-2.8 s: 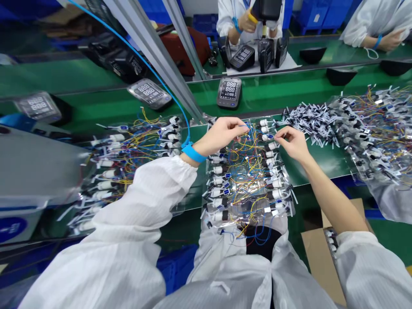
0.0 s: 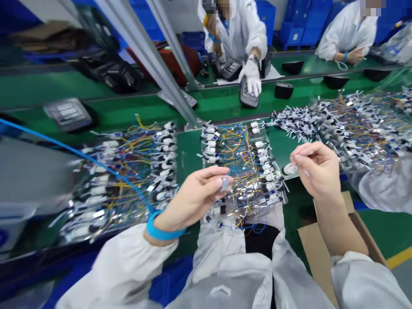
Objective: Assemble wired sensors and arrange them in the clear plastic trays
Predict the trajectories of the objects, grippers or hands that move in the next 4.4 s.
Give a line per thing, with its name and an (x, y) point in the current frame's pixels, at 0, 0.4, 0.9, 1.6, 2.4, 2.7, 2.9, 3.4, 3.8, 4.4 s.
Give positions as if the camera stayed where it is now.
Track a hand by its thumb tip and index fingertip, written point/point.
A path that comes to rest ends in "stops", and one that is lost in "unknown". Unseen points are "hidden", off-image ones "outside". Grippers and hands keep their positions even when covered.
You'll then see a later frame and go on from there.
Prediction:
white cylindrical sensor with wires: (290, 169) (238, 194) (240, 195) (243, 196) (250, 183) (267, 171) (276, 156) (266, 127) (291, 106) (258, 127)
left hand: (226, 180)/(228, 170) (233, 191)/(231, 184) (236, 191)/(233, 189) (243, 197)/(238, 194) (249, 185)/(245, 182) (254, 173)/(251, 172) (254, 172)/(246, 177) (234, 110)/(232, 121) (248, 128)/(250, 128) (246, 144)/(251, 141)
right hand: (293, 157)/(301, 156) (239, 193)/(237, 197) (241, 193)/(244, 198) (244, 194)/(247, 203) (248, 184)/(259, 187) (253, 174)/(257, 179) (269, 144)/(277, 145) (271, 109)/(279, 113) (314, 53)/(324, 72) (264, 106)/(269, 110)

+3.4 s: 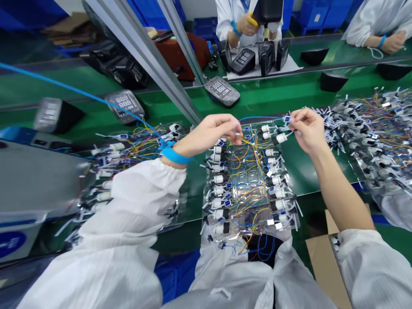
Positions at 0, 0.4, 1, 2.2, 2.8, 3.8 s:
white cylindrical sensor with wires: (281, 138) (323, 127) (270, 136) (268, 142) stops
white cylindrical sensor with wires: (266, 135) (266, 135) (266, 135) (298, 119) (382, 91) outside
left hand: (243, 121)/(240, 131) (259, 141)/(261, 139) (256, 152)/(261, 148) (257, 121)/(260, 116) (278, 145)/(290, 139) (216, 270)/(228, 257)
right hand: (289, 118)/(298, 121) (391, 45)/(396, 79) (279, 112)/(285, 116) (322, 99)/(326, 102) outside unknown

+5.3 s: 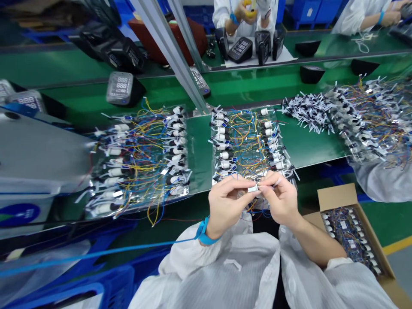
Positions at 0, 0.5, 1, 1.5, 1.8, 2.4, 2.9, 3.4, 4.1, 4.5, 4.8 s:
white cylindrical sensor with wires: (259, 186) (262, 187) (299, 140) (280, 100) (283, 98) (268, 108) (267, 106) hidden hidden hidden hidden
white cylindrical sensor with wires: (265, 112) (265, 112) (265, 112) (265, 112) hidden hidden hidden (287, 57) (306, 78) (304, 81) (303, 71)
left hand: (262, 191)/(256, 186) (263, 190)/(258, 186) (257, 157)/(245, 162) (264, 111)/(259, 111) (264, 121)/(271, 115) (247, 114)/(251, 114) (255, 95)/(256, 97) (270, 105)/(268, 107) (265, 108)/(264, 107) (264, 103)/(261, 105) (263, 106)/(267, 103)
right hand: (261, 185)/(260, 190) (261, 186)/(263, 189) (302, 120)/(306, 128) (285, 83)/(292, 90) (291, 87)/(293, 83) (273, 117)/(270, 113) (276, 109)/(279, 108) (308, 28)/(313, 33) (330, 53)/(334, 54) (326, 57)/(329, 56) (329, 45)/(334, 46)

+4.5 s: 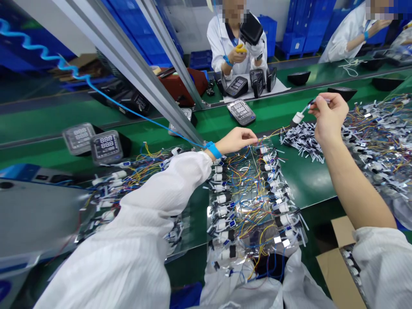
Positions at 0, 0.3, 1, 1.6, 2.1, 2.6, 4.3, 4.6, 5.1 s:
white cylindrical sensor with wires: (297, 118) (295, 110) (287, 115) (281, 119) (299, 91) (362, 110) (251, 133) (263, 142) (250, 141)
white cylindrical sensor with wires: hidden hidden hidden (261, 132) (281, 108) (235, 119) hidden hidden (241, 152)
left hand: (259, 143)/(257, 143) (259, 146)/(263, 141) (258, 139)/(258, 140) (254, 89)/(247, 86) (241, 52)/(237, 48) (280, 46)/(274, 43) (260, 136)/(247, 142) (252, 128)/(249, 130) (272, 93)/(261, 106)
right hand: (316, 97)/(319, 97) (318, 89)/(323, 89) (261, 141)/(260, 141) (267, 89)/(279, 89) (314, 57)/(320, 59) (392, 25)/(400, 36) (244, 76)/(257, 87) (273, 85)/(282, 95) (253, 122)/(257, 108)

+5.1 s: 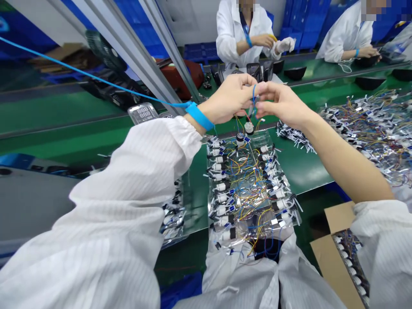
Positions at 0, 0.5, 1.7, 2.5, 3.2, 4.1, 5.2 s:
white cylindrical sensor with wires: (249, 128) (264, 138) hidden (248, 141) (277, 117) (283, 126) (278, 128)
white cylindrical sensor with wires: (240, 138) hidden (225, 144) hidden hidden hidden hidden
left hand: (269, 81)/(260, 94) (246, 108)/(235, 118) (241, 86)/(235, 90) (231, 147)/(236, 139) (229, 151)/(230, 148) (244, 142)/(244, 134) (244, 140)/(244, 135)
right hand: (252, 109)/(255, 96) (270, 104)/(278, 101) (245, 137)/(241, 128) (238, 130)/(241, 128) (263, 107)/(262, 90) (275, 112)/(271, 109) (271, 116)/(271, 117)

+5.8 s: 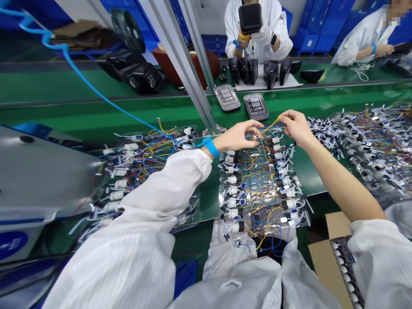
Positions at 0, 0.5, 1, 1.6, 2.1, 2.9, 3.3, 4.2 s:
white cylindrical sensor with wires: (288, 130) hidden hidden (297, 124) (302, 119) (339, 125) (368, 101) hidden
white cylindrical sensor with wires: hidden hidden hidden (230, 137) (236, 134) (195, 157) (206, 131) (237, 166)
left hand: (258, 145)/(264, 129) (246, 123)/(242, 123) (243, 125)/(241, 129) (233, 125)/(233, 129) (229, 88)/(231, 102) (142, 61)/(132, 89) (125, 35)/(120, 65) (206, 64)/(184, 87)
right hand: (277, 117)/(279, 119) (277, 113)/(280, 116) (266, 117)/(270, 121) (289, 101)/(293, 105) (295, 106)/(300, 108) (324, 95)/(330, 104) (363, 70)/(376, 79) unknown

